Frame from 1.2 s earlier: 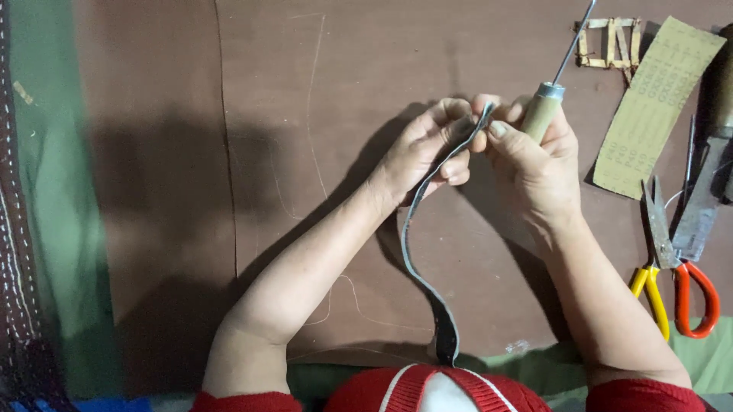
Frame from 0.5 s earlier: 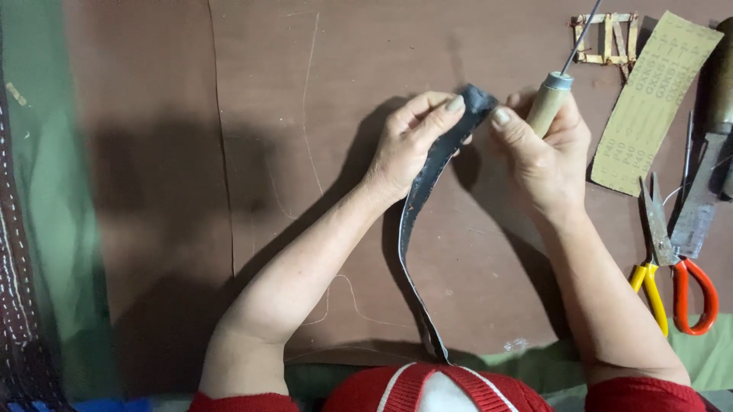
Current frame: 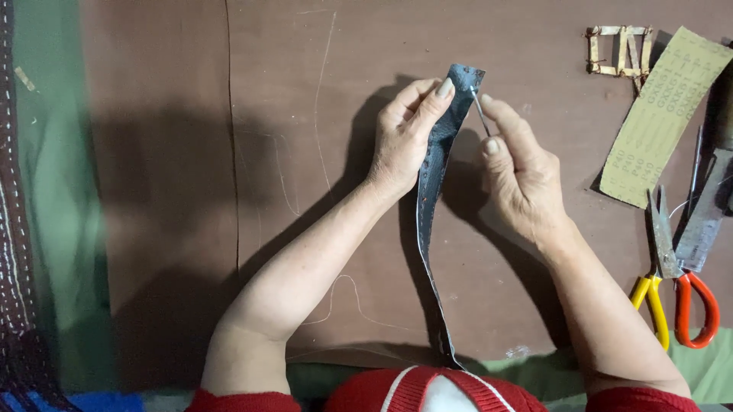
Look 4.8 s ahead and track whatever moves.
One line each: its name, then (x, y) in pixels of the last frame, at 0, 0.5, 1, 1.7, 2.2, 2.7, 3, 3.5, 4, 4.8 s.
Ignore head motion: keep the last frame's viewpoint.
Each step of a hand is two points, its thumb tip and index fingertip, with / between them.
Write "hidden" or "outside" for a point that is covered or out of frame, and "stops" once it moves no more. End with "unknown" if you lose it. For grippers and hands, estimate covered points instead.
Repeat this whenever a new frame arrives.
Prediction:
long dark fabric strip: (426, 208) (425, 210) (424, 211) (414, 214) (405, 218) (414, 214) stops
wooden-handled awl: (489, 137) (490, 136) (490, 135) (489, 141) (486, 139) (484, 136) (488, 137) (490, 137) (491, 153) (492, 151)
left hand: (447, 88)/(456, 88) (462, 96)/(465, 98) (463, 98)/(468, 100) (468, 106)/(471, 110) (464, 101)/(470, 104) (465, 95)/(469, 98) (463, 99)/(466, 102) (468, 99)/(472, 107) (460, 94)/(467, 106) (460, 96)/(465, 103)

